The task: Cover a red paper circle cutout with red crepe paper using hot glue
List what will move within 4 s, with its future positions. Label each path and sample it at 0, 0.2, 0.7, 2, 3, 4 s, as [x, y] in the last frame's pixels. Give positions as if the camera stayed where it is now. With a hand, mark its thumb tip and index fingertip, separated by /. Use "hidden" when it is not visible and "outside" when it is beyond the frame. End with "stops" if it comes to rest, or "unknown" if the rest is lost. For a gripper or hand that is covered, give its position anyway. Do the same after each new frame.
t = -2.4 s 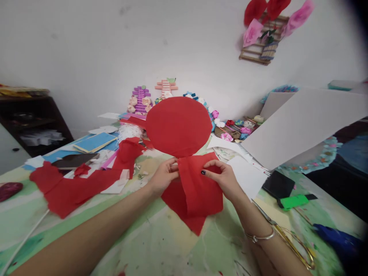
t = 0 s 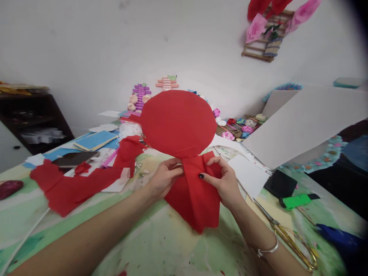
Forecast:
red circle cutout with handle: [178, 124] [181, 118] [180, 118] [167, 137] [165, 133] [170, 133]
rectangular red crepe paper piece: [202, 190] [203, 188] [202, 188] [206, 189] [207, 188] [208, 184]
left hand: [189, 170]/[188, 165] [187, 168]/[188, 164] [190, 165]/[186, 166] [187, 163]/[186, 150] [183, 170]/[183, 162] [174, 153]/[183, 158]
right hand: [202, 173]/[210, 166] [203, 172]/[211, 167] [207, 168]/[207, 166] [205, 171]/[211, 159] [207, 171]/[212, 160] [210, 169]/[213, 158]

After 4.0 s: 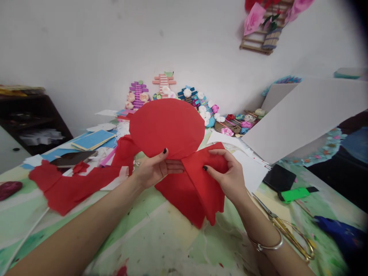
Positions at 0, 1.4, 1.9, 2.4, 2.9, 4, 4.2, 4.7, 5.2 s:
red circle cutout with handle: [167, 130] [172, 130] [178, 132] [173, 129] [173, 132] [180, 129] [181, 123] [176, 125] [176, 128]
rectangular red crepe paper piece: [206, 179] [214, 202] [215, 212] [209, 201] [201, 200] [196, 201] stops
left hand: [170, 149]/[180, 155] [179, 156]/[183, 151] [180, 161]/[182, 144] [179, 157]/[179, 140] [181, 159]/[182, 146] [186, 164]/[186, 155] [186, 167]/[186, 161] [183, 171]/[184, 160] [183, 169]/[185, 158]
right hand: [208, 165]/[210, 154] [205, 167]/[204, 163] [197, 179]/[194, 173] [200, 167]/[195, 168] [193, 178]/[186, 167] [191, 177]/[189, 161] [193, 176]/[189, 161] [194, 179]/[188, 163] [189, 189]/[186, 158]

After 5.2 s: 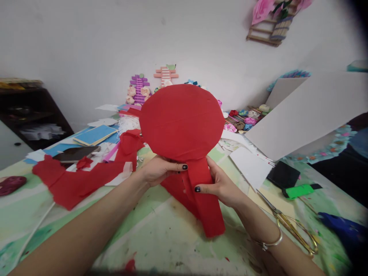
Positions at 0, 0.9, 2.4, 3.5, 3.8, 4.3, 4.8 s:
red circle cutout with handle: [182, 123] [180, 124] [186, 128] [192, 129] [193, 129] [199, 131] [206, 158]
rectangular red crepe paper piece: [205, 197] [210, 188] [210, 198] [208, 193] [211, 194] [214, 198] [213, 209]
left hand: [189, 166]/[190, 154] [176, 148]/[177, 142] [178, 147]/[175, 141] [181, 147]/[185, 140] [183, 147]/[188, 140] [197, 170]/[188, 140] [193, 174]/[196, 166]
right hand: [196, 186]/[192, 154] [211, 160]/[199, 150] [217, 182]/[209, 171] [216, 166]/[209, 168] [205, 168]/[213, 173] [206, 169]/[210, 170] [208, 175]/[207, 170]

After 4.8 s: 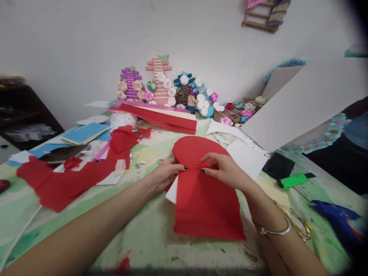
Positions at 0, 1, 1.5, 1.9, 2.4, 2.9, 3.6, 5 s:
red circle cutout with handle: [200, 152] [173, 143] [179, 143] [180, 141] [180, 139] [180, 139] [182, 145] [178, 115]
rectangular red crepe paper piece: [208, 203] [218, 159] [215, 166] [205, 164] [203, 156] [187, 171] [189, 191] [195, 173]
left hand: [188, 169]/[191, 161] [182, 160]/[184, 159] [191, 162]/[191, 155] unknown
right hand: [203, 169]/[202, 165] [233, 143]/[234, 139] [230, 148]/[230, 126] [229, 148]/[222, 139] [215, 155]/[216, 141] [213, 156]/[217, 140] [200, 171]/[200, 163] [211, 154]/[210, 150]

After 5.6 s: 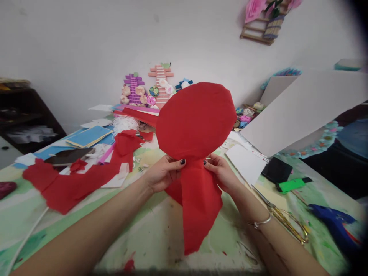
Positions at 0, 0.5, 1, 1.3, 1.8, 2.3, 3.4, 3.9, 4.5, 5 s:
red circle cutout with handle: [196, 121] [208, 129] [207, 132] [191, 124] [180, 120] [171, 125] [164, 128] [166, 123] [160, 145] [165, 142]
rectangular red crepe paper piece: [200, 202] [203, 215] [204, 215] [202, 199] [199, 187] [200, 187] [199, 181] [198, 184] [189, 176] [199, 167]
left hand: [189, 161]/[192, 154] [196, 175]/[199, 165] [198, 177]/[200, 164] [193, 167]/[193, 154] [191, 163]/[188, 149] [187, 161]/[186, 149] [187, 157]/[185, 147] [190, 164]/[188, 148] [186, 159]/[184, 157] [190, 168]/[189, 160]
right hand: [202, 163]/[202, 159] [191, 170]/[189, 166] [195, 170]/[193, 166] [206, 157]/[201, 156] [194, 173]/[193, 166] [195, 172]/[193, 164] [196, 178]/[191, 154] [191, 181]/[190, 155] [194, 178]/[187, 166] [202, 166]/[192, 160]

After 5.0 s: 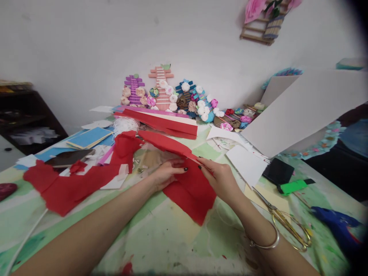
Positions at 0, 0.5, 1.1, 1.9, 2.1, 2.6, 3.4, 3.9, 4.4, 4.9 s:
red circle cutout with handle: [164, 143] [163, 150] [163, 150] [162, 149] [162, 149] [162, 149] [161, 148] [161, 130] [170, 129] [175, 119]
rectangular red crepe paper piece: [198, 169] [194, 167] [194, 168] [200, 175] [199, 177] [200, 174] [196, 176] [196, 179] [203, 195] [203, 190]
left hand: [190, 170]/[189, 162] [188, 168]/[188, 160] [182, 160]/[184, 163] [182, 161]/[184, 160] [182, 162]/[184, 161] [183, 162]/[183, 160] [181, 161]/[181, 158] [183, 156]/[182, 148] [189, 164]/[191, 152] [189, 167]/[185, 159]
right hand: [202, 167]/[192, 162] [201, 169]/[190, 168] [196, 171]/[190, 170] [204, 160]/[202, 158] [197, 166]/[196, 163] [199, 165]/[198, 166] [194, 169]/[198, 159] [197, 167]/[200, 150] [200, 164]/[194, 167] [202, 166]/[199, 172]

